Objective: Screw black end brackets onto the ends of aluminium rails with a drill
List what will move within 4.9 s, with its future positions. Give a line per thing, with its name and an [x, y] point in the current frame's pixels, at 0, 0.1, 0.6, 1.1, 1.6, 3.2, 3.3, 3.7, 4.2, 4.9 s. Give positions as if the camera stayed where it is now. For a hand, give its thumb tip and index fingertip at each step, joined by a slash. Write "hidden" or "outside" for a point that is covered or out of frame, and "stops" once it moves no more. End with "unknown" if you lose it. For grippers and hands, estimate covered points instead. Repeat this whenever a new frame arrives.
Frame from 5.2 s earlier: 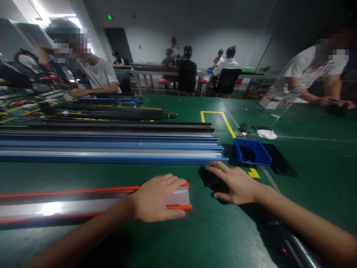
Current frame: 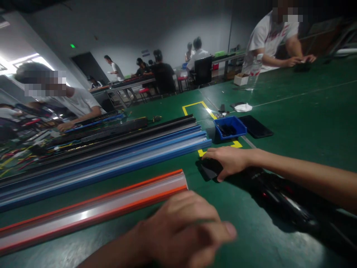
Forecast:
orange aluminium rail: [95, 212] [95, 212] [96, 210] [89, 213] [89, 214] [84, 211] stops
black end bracket: [211, 167] [211, 168] [193, 178] [191, 179] [189, 179] [189, 184] [189, 184] [187, 186] stops
black cordless drill: [282, 203] [282, 203] [282, 203] [282, 203] [282, 203] hidden hidden [269, 184] [240, 160] [238, 166]
right hand: [220, 182]/[203, 161] [219, 181]/[205, 164] [197, 189]/[193, 171] [193, 192]/[181, 172] [189, 198]/[182, 173] unknown

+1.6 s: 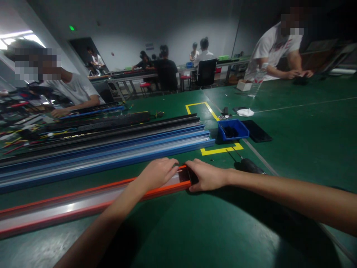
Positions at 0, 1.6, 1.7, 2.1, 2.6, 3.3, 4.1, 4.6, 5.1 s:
black end bracket: [192, 176] [193, 180] [192, 180] [190, 182] [188, 182] stops
black cordless drill: [265, 190] hidden hidden [270, 185] [245, 160] [241, 166] [240, 167] [240, 168] [250, 162]
left hand: [177, 168]/[177, 167] [196, 165]/[195, 169] [193, 165]/[192, 170] [189, 171]/[190, 172] [187, 171]/[188, 173] [187, 172]/[188, 174] [187, 170]/[188, 173] [186, 163]/[188, 166] [181, 157]/[180, 153]

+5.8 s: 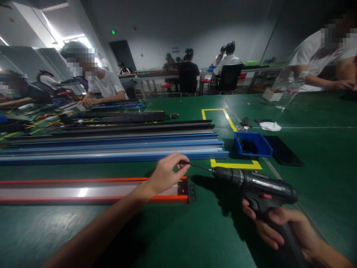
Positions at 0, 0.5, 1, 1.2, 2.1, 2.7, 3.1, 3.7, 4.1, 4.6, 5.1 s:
orange aluminium rail: [95, 191] [95, 191] [95, 191] [95, 191] [95, 191] [91, 194] [102, 185] [103, 181] [99, 183] stops
black end bracket: [191, 193] [191, 193] [191, 193] [191, 193] [191, 193] [190, 192] [186, 187] [184, 183] stops
black cordless drill: [265, 193] [265, 193] [266, 193] [265, 193] [274, 190] [278, 191] [278, 191] [269, 195] [265, 196] stops
small black screw: [186, 165] [186, 164] [186, 166] [186, 166] [186, 160] [197, 160] [195, 164] [191, 182] [189, 187] stops
left hand: [188, 167]/[189, 164] [188, 167]/[189, 165] [187, 169]/[189, 167] [187, 170]/[189, 169] [186, 165]/[185, 156] [188, 201]/[191, 187] [183, 197]/[187, 183] [183, 195]/[186, 179] stops
right hand: [271, 217]/[247, 206] [273, 217]/[248, 206] [273, 218]/[249, 206] [275, 219]/[250, 210] [282, 212]/[258, 202] [283, 205]/[262, 205] [282, 206]/[262, 206] [272, 216]/[256, 215] [271, 217]/[255, 217] [272, 222]/[256, 221] [275, 222]/[257, 221]

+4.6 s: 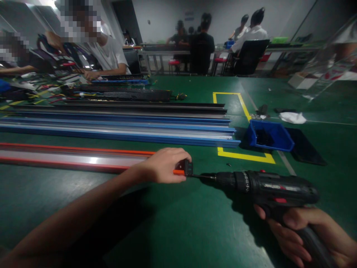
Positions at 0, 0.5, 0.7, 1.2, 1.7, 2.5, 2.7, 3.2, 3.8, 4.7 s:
orange aluminium rail: [93, 160] [94, 161] [93, 161] [99, 160] [101, 160] [96, 166] [97, 166] [94, 168] [96, 166] [99, 165]
black end bracket: [188, 168] [188, 169] [188, 169] [188, 169] [188, 170] [191, 178] stops
left hand: [184, 179]/[189, 164] [185, 178]/[189, 165] [185, 178]/[189, 165] [185, 178]/[189, 166] [186, 180]/[186, 168] [189, 189]/[190, 175] [190, 190]/[190, 175] [189, 189]/[190, 176] stops
right hand: [283, 221]/[262, 216] [285, 221]/[263, 216] [285, 221]/[263, 215] [283, 221]/[261, 215] [283, 221]/[258, 211] [291, 222]/[268, 217] [290, 221]/[267, 218] [288, 209]/[268, 217] [283, 220]/[265, 220] [282, 219]/[269, 223]

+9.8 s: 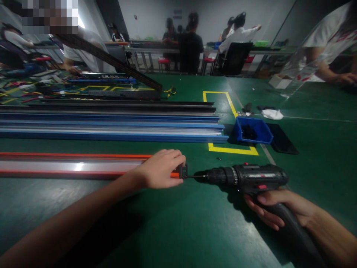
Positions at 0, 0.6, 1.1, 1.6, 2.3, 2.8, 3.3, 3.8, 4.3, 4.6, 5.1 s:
orange aluminium rail: [91, 166] [93, 166] [93, 166] [92, 166] [92, 166] [95, 166] [95, 165] [93, 166] [93, 166] [97, 165] [102, 165]

